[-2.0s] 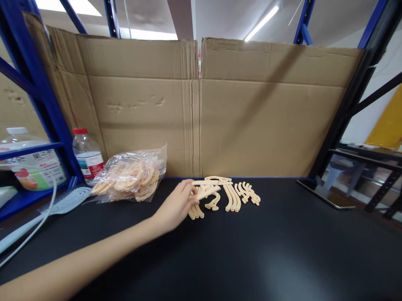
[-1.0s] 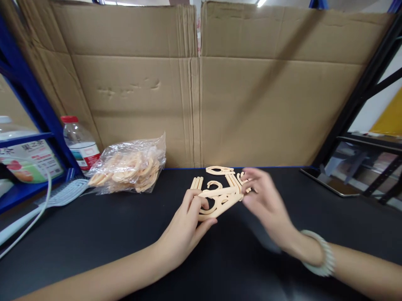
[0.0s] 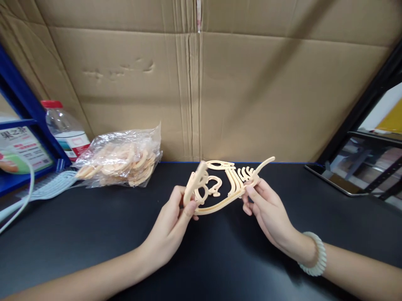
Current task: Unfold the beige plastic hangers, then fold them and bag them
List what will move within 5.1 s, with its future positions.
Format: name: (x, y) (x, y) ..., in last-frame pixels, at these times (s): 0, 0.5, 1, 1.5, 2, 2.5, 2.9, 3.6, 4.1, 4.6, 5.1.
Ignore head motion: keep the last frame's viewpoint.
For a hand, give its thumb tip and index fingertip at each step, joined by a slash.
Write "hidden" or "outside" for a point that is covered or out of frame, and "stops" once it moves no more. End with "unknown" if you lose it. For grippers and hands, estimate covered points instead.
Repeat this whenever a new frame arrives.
beige folding hanger: (212, 201) (212, 214) (208, 237) (206, 254) (202, 257) (186, 224) (192, 218) (201, 223) (207, 220) (202, 210) (201, 210)
beige hanger end piece: hidden hidden hidden hidden hidden (262, 155) (253, 172) (255, 178) hidden hidden hidden
curved beige hanger arm: hidden hidden hidden hidden hidden hidden hidden hidden hidden (260, 175) (245, 178)
left hand: (194, 201)/(196, 205) (203, 204)/(214, 214) (216, 220)/(218, 231) (216, 227)/(208, 245) (218, 228)/(206, 245) (209, 204)/(212, 210) (201, 198)/(207, 194) (200, 190)/(213, 195) (213, 205)/(217, 217) (209, 196)/(208, 209) (206, 196)/(206, 209)
right hand: (245, 186)/(246, 190) (232, 203)/(234, 202) (230, 216)/(221, 216) (231, 230)/(226, 237) (229, 247)/(236, 254) (257, 169)/(251, 159) (261, 175)/(252, 168) (214, 252)/(212, 247) (225, 231)/(226, 239) (251, 186)/(247, 191) (250, 185)/(246, 191)

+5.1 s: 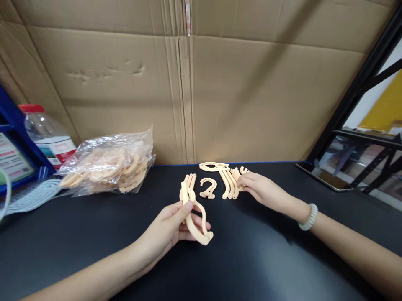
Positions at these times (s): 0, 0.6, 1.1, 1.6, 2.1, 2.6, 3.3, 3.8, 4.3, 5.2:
beige folding hanger: (195, 215) (196, 216) (195, 217) (197, 217) (199, 219) (199, 219) (196, 216) (192, 234) (187, 249) (193, 218)
beige hanger end piece: hidden hidden hidden hidden hidden hidden hidden hidden (226, 236) (246, 173)
left hand: (199, 199)/(200, 214) (200, 201)/(202, 215) (200, 199)/(202, 215) (199, 199)/(204, 215) (201, 202)/(206, 213) (203, 206)/(203, 207) (199, 207)/(202, 206) (206, 223)/(204, 229) (205, 219)/(199, 236) (190, 193)/(188, 202)
right hand: (244, 186)/(240, 192) (240, 192)/(235, 192) (239, 195)/(229, 192) (228, 220)/(215, 197) (225, 234)/(207, 217) (222, 237)/(208, 229) (223, 204)/(216, 198) (215, 218)/(213, 237) (220, 236)/(227, 255) (257, 180)/(238, 175)

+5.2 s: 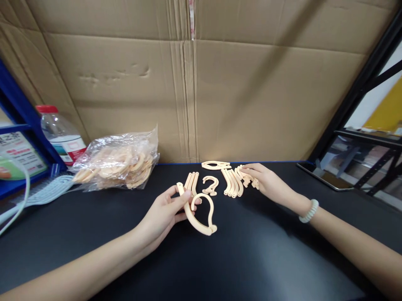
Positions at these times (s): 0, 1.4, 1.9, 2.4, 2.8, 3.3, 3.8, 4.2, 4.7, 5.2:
beige folding hanger: (196, 212) (198, 224) (197, 222) (176, 188) (181, 192) (179, 188) (179, 181) stops
beige hanger hook: hidden hidden hidden (228, 212) (221, 200) (207, 187) (209, 182) stops
pile of beige hanger end pieces: (249, 178) (249, 178) (249, 178) (249, 178) (249, 178) (249, 178) (249, 178) (245, 176) (250, 176) (248, 167)
left hand: (193, 189)/(191, 198) (213, 237)/(208, 247) (214, 239)/(207, 249) (176, 196)/(183, 204) (180, 198)/(186, 201) (198, 234)/(206, 202) (198, 220)/(200, 193) (197, 219)/(202, 192) stops
right hand: (257, 178)/(239, 173) (221, 244)/(225, 244) (220, 247)/(222, 248) (221, 230)/(213, 225) (223, 213)/(217, 210) (208, 194)/(204, 195) (222, 181)/(213, 176) (246, 187)/(237, 177) (244, 187)/(239, 181) (245, 175)/(244, 176)

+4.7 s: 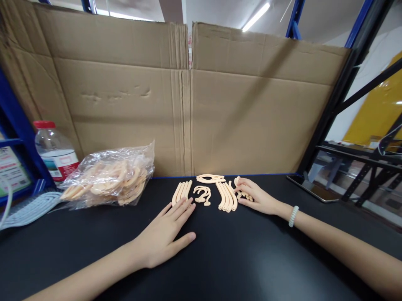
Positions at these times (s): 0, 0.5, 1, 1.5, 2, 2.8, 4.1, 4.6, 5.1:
beige folding hanger: (210, 178) (210, 178) (210, 178) (209, 179) (213, 172) (200, 228) (204, 228) (197, 256) (193, 274)
pile of beige hanger end pieces: (244, 190) (242, 181) (241, 181) (245, 185) stops
left hand: (195, 234)/(197, 206) (194, 233)/(197, 205) (193, 230)/(200, 206) (195, 246)/(213, 231) (194, 242)/(210, 228) (197, 226)/(200, 220) (205, 238)/(209, 233) (207, 235)/(213, 240) (207, 240)/(206, 257)
right hand: (239, 201)/(235, 195) (240, 189)/(239, 190) (233, 177)/(230, 176) (215, 177)/(215, 175) (220, 167)/(218, 166) (218, 222)/(212, 207) (221, 214)/(224, 216) (218, 228)/(213, 233) (220, 245)/(211, 251)

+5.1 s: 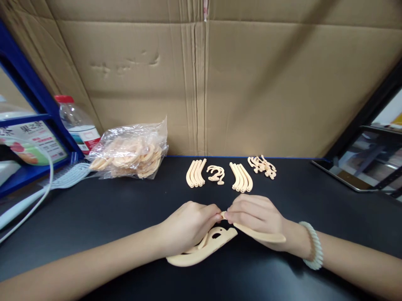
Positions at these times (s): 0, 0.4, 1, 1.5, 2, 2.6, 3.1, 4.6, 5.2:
beige folding hanger: (207, 243) (203, 247) (195, 207) (201, 207) (204, 210) (213, 202) (211, 201) (204, 194) (206, 194)
beige hanger end piece: hidden hidden (274, 149) (265, 161) hidden hidden hidden hidden hidden
left hand: (220, 215)/(219, 229) (224, 215)/(219, 233) (207, 183)/(213, 182) (206, 188)/(214, 179) (207, 186)/(214, 180) (216, 195)/(221, 197) (212, 191)/(216, 198) (206, 183)/(208, 186) (209, 183)/(208, 189)
right hand: (234, 221)/(224, 225) (236, 245)/(235, 253) (270, 160)/(266, 154) (264, 159)/(263, 157) (218, 235)/(212, 233) (225, 217)/(219, 214) (227, 209)/(227, 211) (261, 183)/(254, 190) (259, 182)/(255, 185)

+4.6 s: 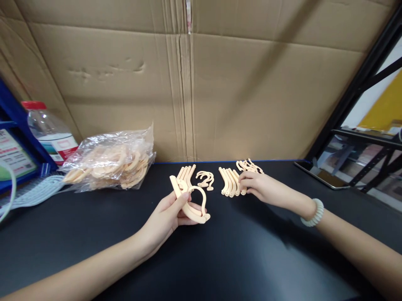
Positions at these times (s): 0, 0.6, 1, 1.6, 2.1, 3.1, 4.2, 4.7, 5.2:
beige folding hanger: (192, 203) (193, 203) (199, 212) (200, 224) (191, 222) (185, 240) (190, 215) (196, 220) (199, 220)
left hand: (194, 191)/(196, 195) (196, 192)/(196, 197) (206, 204)/(205, 208) (200, 204)/(203, 209) (201, 213)/(204, 209) (201, 210)/(198, 227) (191, 191)/(188, 193) (197, 200)/(196, 195) (208, 236)/(215, 230)
right hand: (248, 187)/(242, 195) (246, 187)/(243, 190) (224, 227)/(209, 228) (222, 208)/(212, 196) (216, 208)/(215, 217) (219, 221)/(225, 239) (239, 190)/(226, 185) (213, 239)/(213, 232) (216, 237)/(220, 236)

